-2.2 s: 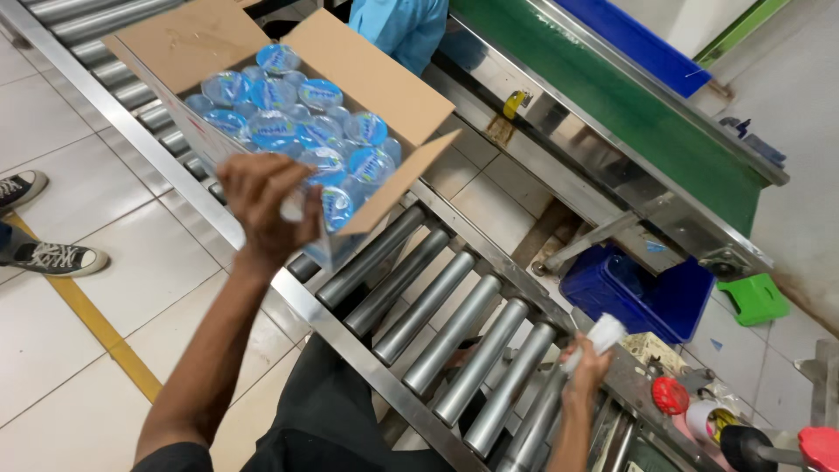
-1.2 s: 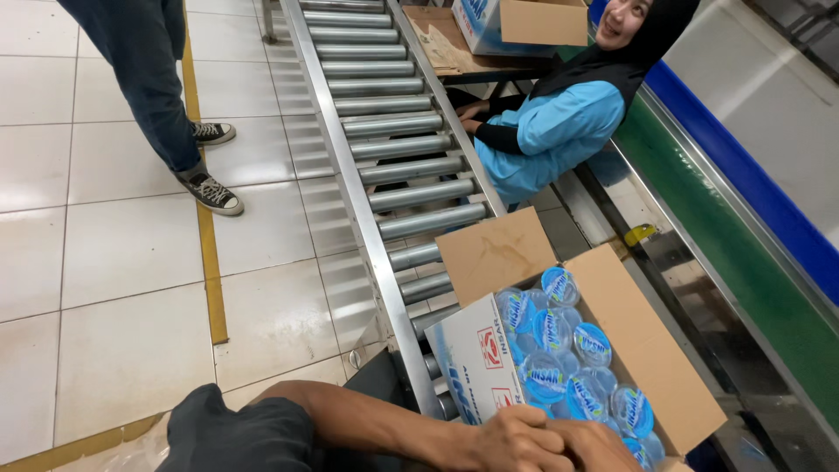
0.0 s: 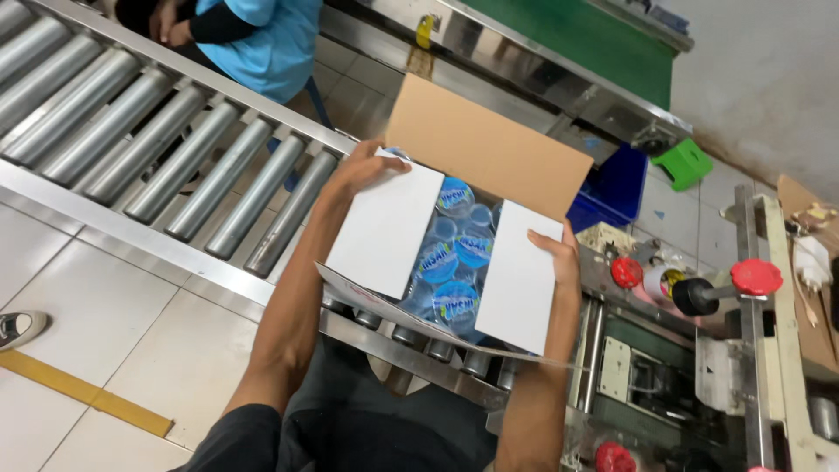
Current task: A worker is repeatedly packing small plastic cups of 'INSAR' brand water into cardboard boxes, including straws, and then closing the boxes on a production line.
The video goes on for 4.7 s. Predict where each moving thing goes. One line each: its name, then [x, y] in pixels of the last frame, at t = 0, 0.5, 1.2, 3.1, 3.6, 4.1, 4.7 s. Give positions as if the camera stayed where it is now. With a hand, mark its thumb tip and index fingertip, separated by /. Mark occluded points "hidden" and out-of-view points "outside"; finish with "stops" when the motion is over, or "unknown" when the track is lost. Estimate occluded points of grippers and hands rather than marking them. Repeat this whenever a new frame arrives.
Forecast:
INSAR cardboard box of water cups: [452, 256] [491, 288] [485, 296] [660, 320] hidden hidden hidden
left hand: [413, 172]/[408, 162] [445, 208]/[448, 183] [507, 281]/[504, 213] [630, 354]/[671, 328] [408, 253]/[424, 231] [417, 257]/[427, 235] [473, 312]/[480, 274]
right hand: [521, 243]/[538, 220] [560, 270]/[579, 247] [611, 341]/[582, 345] unknown

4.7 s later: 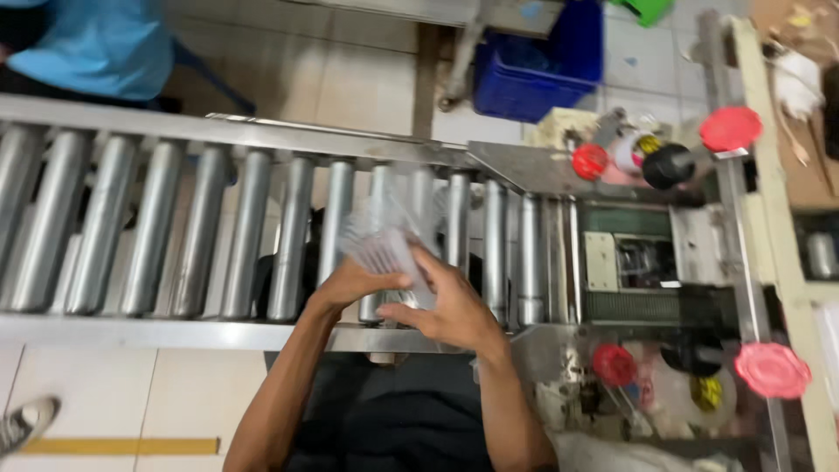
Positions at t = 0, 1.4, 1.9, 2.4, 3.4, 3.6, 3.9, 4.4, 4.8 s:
clear pack of straws: [391, 256] [307, 236] [315, 227] [328, 219] [329, 219] [345, 225] [383, 227] [368, 202] [364, 211]
clear pack of straws: hidden hidden hidden hidden [432, 208] [423, 210] [409, 218] [440, 200] [409, 206]
left hand: [413, 290]/[411, 240] [345, 242]/[346, 239] [351, 244]/[348, 240] [362, 234]/[358, 232] [359, 228]/[350, 241] [377, 231]/[368, 243] [398, 250]/[387, 241] [393, 216]/[386, 213] [375, 218]/[364, 225]

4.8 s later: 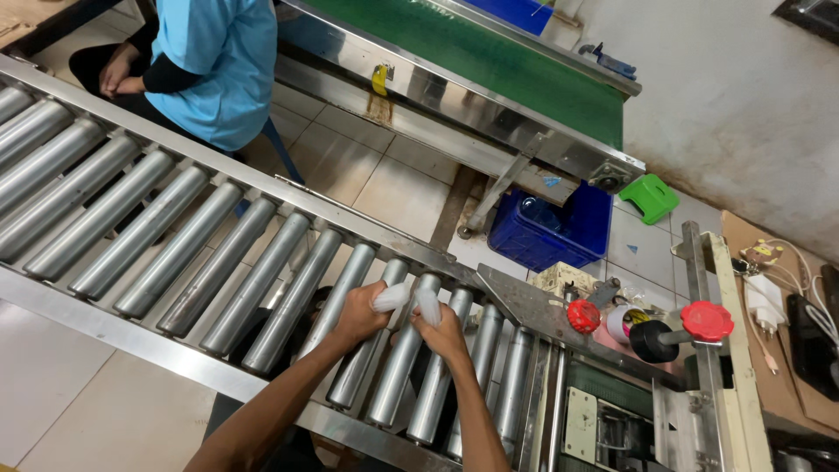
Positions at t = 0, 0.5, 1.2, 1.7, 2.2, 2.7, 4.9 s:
clear pack of straws: [389, 298] [393, 298] [399, 296] [398, 297] [402, 292] [423, 286] [382, 421]
clear pack of straws: [429, 308] [427, 314] [430, 306] [426, 315] [452, 304] [429, 315] [609, 302]
left hand: [397, 307]/[384, 310] [397, 306]/[386, 308] [395, 312]/[387, 309] [396, 310]/[387, 310] [400, 306]/[397, 304] [430, 323]/[415, 308] [332, 187]/[316, 168]
right hand: [412, 326]/[415, 320] [413, 333]/[418, 333] [419, 328]/[425, 333] [416, 335]/[425, 338] [428, 311]/[436, 321] [407, 328]/[415, 304] [575, 282]/[580, 276]

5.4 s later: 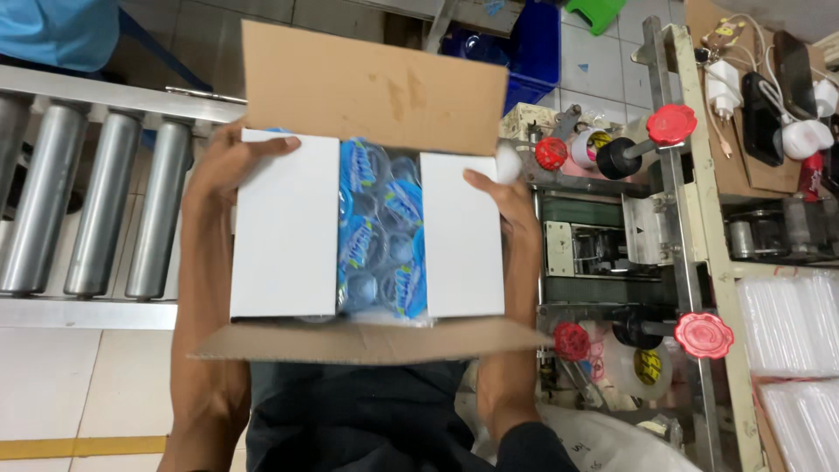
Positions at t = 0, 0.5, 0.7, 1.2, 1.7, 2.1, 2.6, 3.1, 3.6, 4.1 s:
INSAR cardboard box of water cups: [371, 226] [375, 236] [375, 234] [384, 237] [596, 227] [618, 215] [532, 243] hidden hidden hidden
clear pack of straws: [507, 167] [546, 322] [410, 405] [412, 314] [643, 310] [574, 279] [566, 232] [375, 217] [368, 210] [381, 185]
left hand: [307, 159]/[295, 130] [356, 207]/[330, 165] [427, 216]/[407, 145] [445, 236]/[421, 161] [608, 233]/[607, 176] [565, 167]/[566, 166] [520, 262]/[550, 213] [367, 225]/[364, 213] [369, 220]/[362, 203] [356, 214]/[337, 182]
right hand: [457, 182]/[482, 158] [539, 313]/[518, 316] [399, 366]/[402, 356] [411, 280]/[408, 271] [649, 300]/[631, 301] [599, 254]/[584, 262] [562, 205]/[565, 191] [364, 237]/[367, 191] [392, 221]/[394, 215] [384, 203]/[400, 207]

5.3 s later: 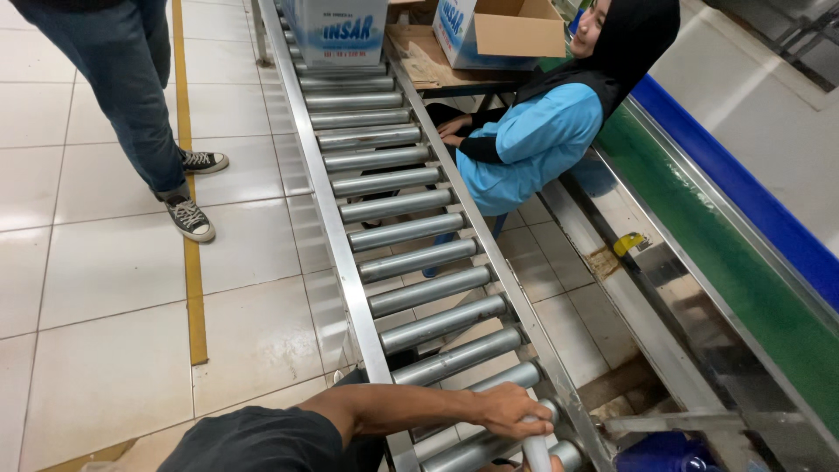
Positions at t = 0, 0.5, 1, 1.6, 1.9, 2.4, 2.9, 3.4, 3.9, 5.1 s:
INSAR cardboard box of water cups: [338, 26] [338, 26] [338, 26] [534, 199] [627, 237] [556, 350] [597, 465] outside outside outside
clear pack of straws: [535, 446] [527, 454] [552, 459] [627, 469] outside [470, 417] outside outside outside hidden
left hand: [549, 435]/[535, 434] [541, 426]/[527, 429] [539, 315]/[554, 294] [438, 214]/[426, 223] [503, 328]/[504, 302] [477, 457]/[428, 445] outside [582, 389]/[579, 371] [568, 383]/[577, 368] outside

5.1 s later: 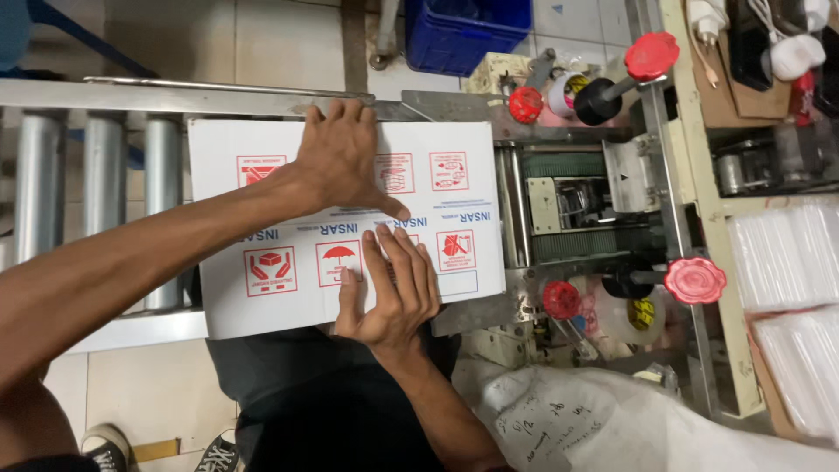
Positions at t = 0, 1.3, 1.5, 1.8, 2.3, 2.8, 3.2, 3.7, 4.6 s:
INSAR cardboard box of water cups: [347, 226] [590, 194] [596, 196] [636, 215] hidden hidden hidden hidden hidden
INSAR cardboard box of water cups: hidden hidden hidden hidden [138, 183] [326, 172] [373, 176] [390, 188] [346, 208]
clear pack of straws: hidden hidden hidden outside [452, 193] outside [370, 278] [383, 284] [383, 284]
left hand: [406, 228]/[366, 136] [592, 206]/[590, 161] [563, 228]/[579, 194] [518, 201]/[537, 172] [413, 230]/[428, 185] [413, 309]/[335, 307] [452, 349]/[384, 352] [213, 105]/[198, 79] [283, 214]/[262, 186]
right hand: [349, 278]/[365, 243] [836, 244]/outside [820, 244]/outside outside [405, 251]/[426, 188] [596, 68]/outside [411, 290]/[427, 292] [513, 132]/[518, 119] [476, 208]/[471, 207]

